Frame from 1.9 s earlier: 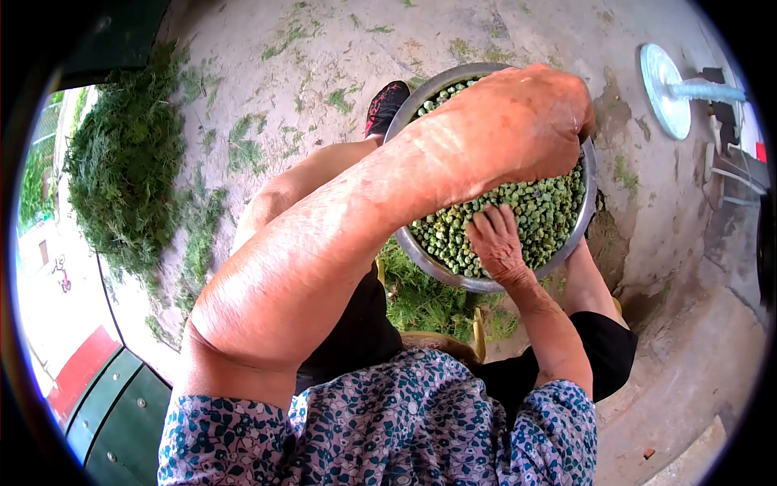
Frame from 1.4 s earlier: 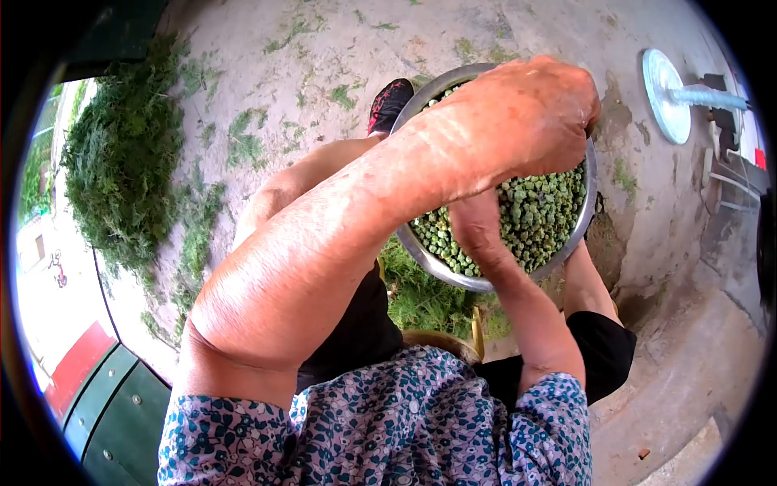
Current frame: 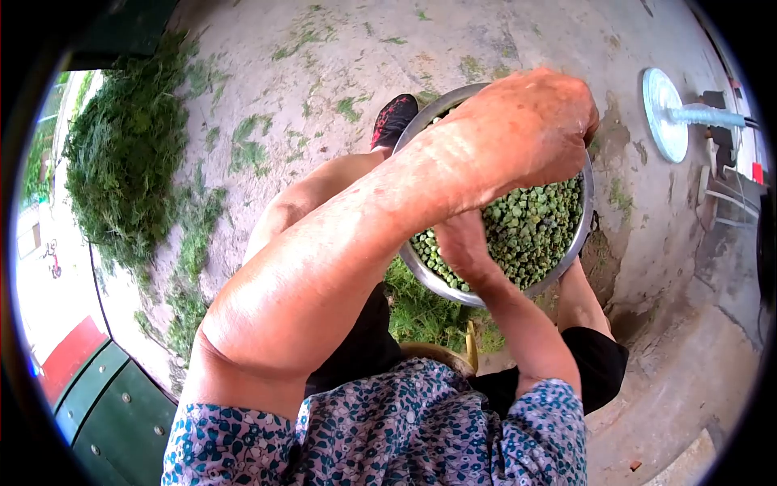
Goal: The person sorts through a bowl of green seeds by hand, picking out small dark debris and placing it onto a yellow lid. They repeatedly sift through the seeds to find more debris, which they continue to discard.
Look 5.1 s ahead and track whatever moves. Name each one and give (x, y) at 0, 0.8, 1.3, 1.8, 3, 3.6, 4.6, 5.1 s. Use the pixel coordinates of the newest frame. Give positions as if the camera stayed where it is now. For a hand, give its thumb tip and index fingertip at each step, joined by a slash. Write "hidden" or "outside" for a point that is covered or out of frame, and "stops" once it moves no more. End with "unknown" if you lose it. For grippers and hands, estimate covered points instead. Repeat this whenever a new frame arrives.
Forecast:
pile of green seeds: (510, 216) (507, 215) (499, 209) (498, 209) (522, 221) (525, 207) (495, 201) (493, 209)
left hand: (568, 144)/(571, 127) (572, 143)/(574, 129) (568, 134)/(569, 118) (569, 136)/(569, 120) (559, 130)/(556, 121) (550, 111)/(546, 102) (532, 91)/(526, 74) (514, 91)/(513, 70)
right hand: (444, 220)/(438, 204) (426, 224)/(427, 215) (489, 225)/(483, 219) (483, 209)/(481, 194) (410, 224)/(414, 219) (414, 213)/(420, 212) (523, 211)/(516, 200) (552, 223)/(547, 214)

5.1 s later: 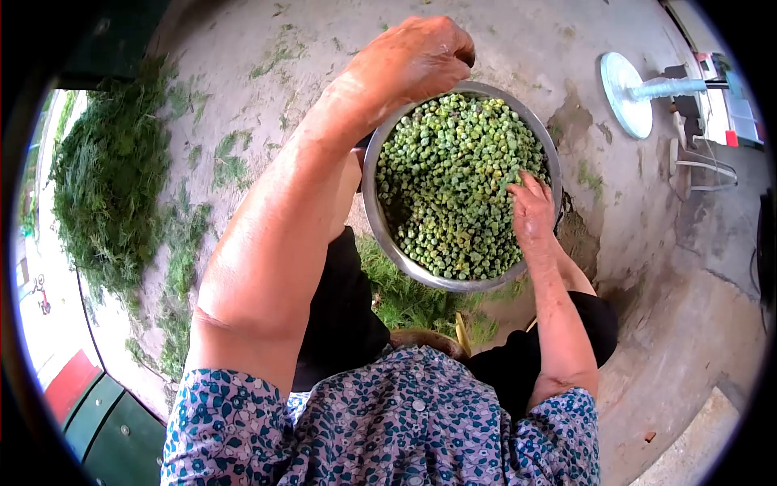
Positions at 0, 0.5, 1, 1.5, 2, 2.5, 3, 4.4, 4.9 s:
pile of green seeds: (463, 188) (438, 186) stops
left hand: (460, 71)/(459, 57) (441, 70)/(452, 63) (457, 72)/(456, 60) (462, 83)/(462, 72) (462, 85)/(466, 77) (462, 82)/(469, 78) (460, 117)/(490, 112) (441, 180)/(443, 183) (463, 163)/(462, 165)
right hand: (520, 196)/(514, 188) (427, 235)/(424, 230) (458, 216)/(455, 213) (420, 262)/(419, 255) (433, 227)/(434, 232) (434, 226)/(432, 226) (469, 223)/(466, 220) (407, 272)/(400, 265) (411, 233)/(408, 226)

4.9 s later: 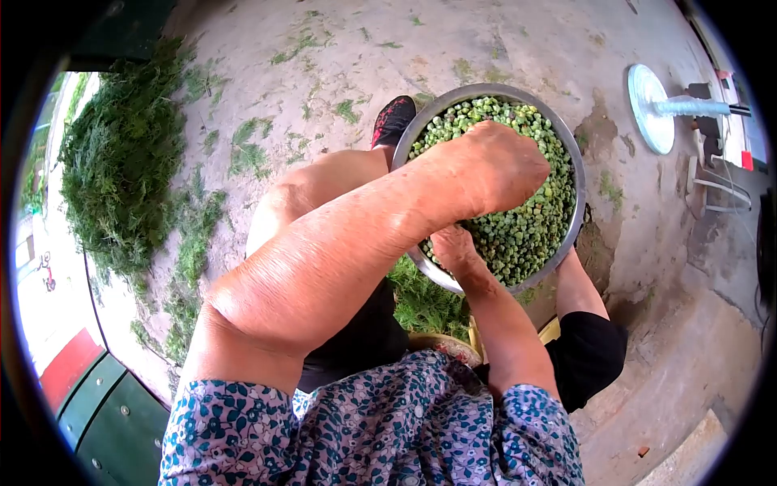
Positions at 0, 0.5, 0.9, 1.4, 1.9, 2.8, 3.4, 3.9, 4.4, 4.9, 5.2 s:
left hand: (507, 179)/(504, 181) (506, 172)/(508, 174) (507, 168)/(508, 170) (508, 171)/(512, 171) (513, 166)/(514, 171) (492, 206)/(497, 209) (471, 198)/(478, 199) (482, 176)/(485, 180) (495, 208)/(498, 199) (498, 228)/(505, 220) (471, 221)/(476, 221)
right hand: (435, 236)/(432, 228) (489, 240)/(480, 230) (468, 228)/(473, 219) (485, 220)/(494, 216) (494, 219)/(496, 218) (491, 266)/(489, 262) (444, 265)/(441, 263) (490, 228)/(494, 225) (503, 236)/(501, 237) (505, 240)/(512, 241) (501, 252)/(505, 249)

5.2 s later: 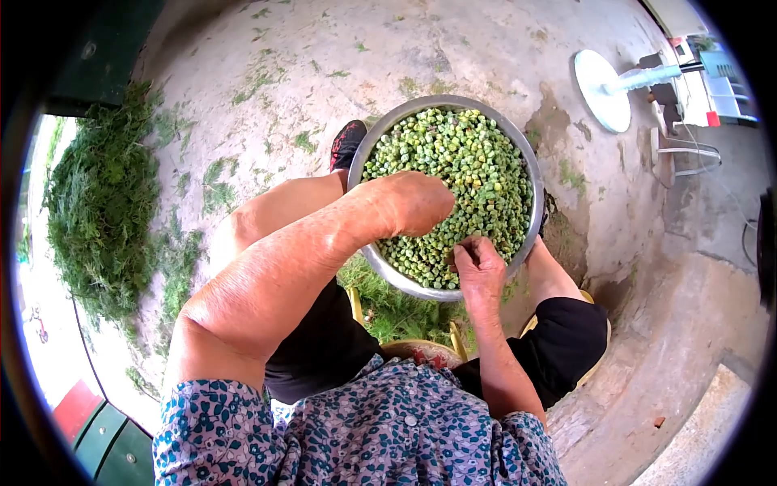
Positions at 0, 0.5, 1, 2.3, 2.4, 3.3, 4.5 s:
left hand: (415, 222)/(420, 221) (418, 185)/(426, 178) (420, 166)/(428, 172) (423, 159)/(426, 159) (421, 156)/(426, 160) (427, 159)/(428, 160) (414, 171)/(420, 168)
right hand: (457, 249)/(460, 246) (373, 285)/(371, 281) (429, 226)/(433, 216) (428, 204)/(431, 197) (432, 208)/(432, 206) (416, 214)/(417, 208) (426, 236)/(428, 233)

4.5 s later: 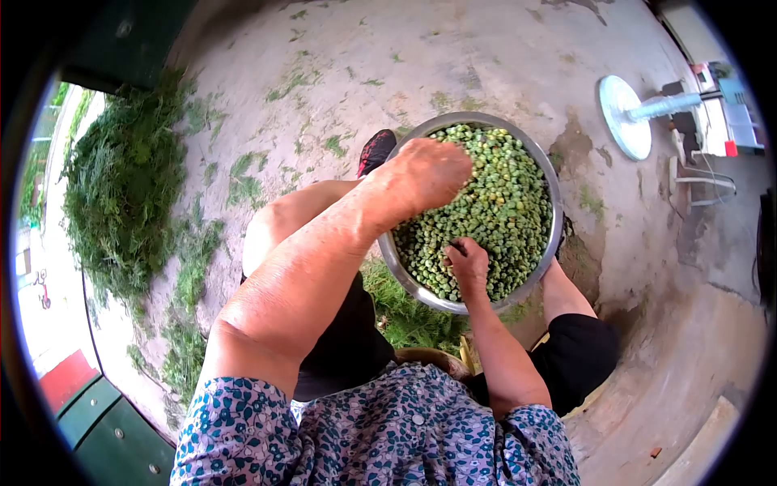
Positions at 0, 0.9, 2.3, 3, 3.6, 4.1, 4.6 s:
small dark sprig of debris: (449, 247) (454, 322) (438, 311) hidden hidden hidden hidden
small bit of plant debris: hidden hidden hidden hidden (455, 233) (445, 280) hidden
left hand: (445, 182)/(450, 180) (444, 323)/(449, 312) (411, 258)/(410, 247) (423, 263)/(426, 257) (425, 262)/(423, 251) (434, 280)/(433, 278) (409, 260)/(406, 245)
right hand: (447, 248)/(449, 244) (454, 332)/(460, 323) (438, 313)/(437, 303) (455, 223)/(453, 218) (454, 235)/(450, 234) (451, 283)/(454, 280) (409, 323)/(404, 320)

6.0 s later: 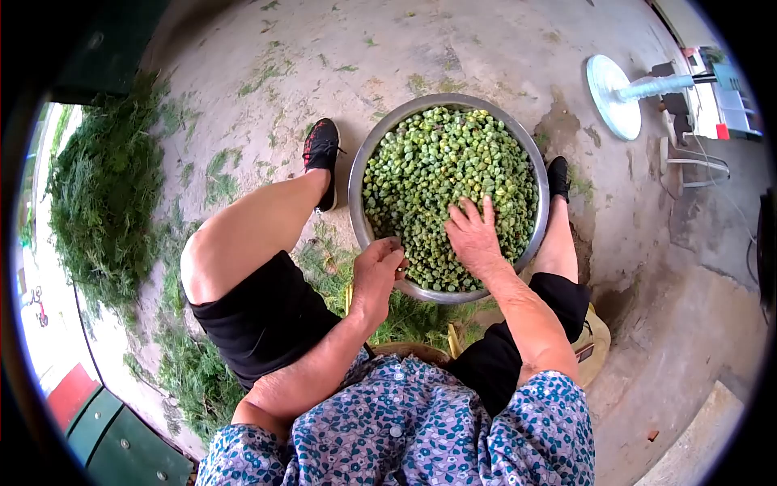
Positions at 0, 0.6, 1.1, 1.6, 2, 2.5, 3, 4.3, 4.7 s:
small bit of plant debris: hidden hidden hidden hidden (403, 227) (418, 240) (433, 262) (436, 302) hidden
left hand: (399, 252)/(401, 243) (394, 251)/(396, 244) (399, 252)/(403, 245) (400, 252)/(403, 244) (401, 254)/(404, 247) (392, 247)/(397, 240) (430, 260)/(435, 248) (403, 249)/(402, 241) (400, 251)/(398, 244)
right hand: (458, 234)/(451, 225) (457, 250)/(446, 234) (426, 221)/(428, 217) (420, 216)/(424, 214) (417, 214)/(416, 216) (425, 234)/(423, 234) (440, 272)/(435, 270) (438, 302)/(439, 299) (414, 323)/(416, 315)

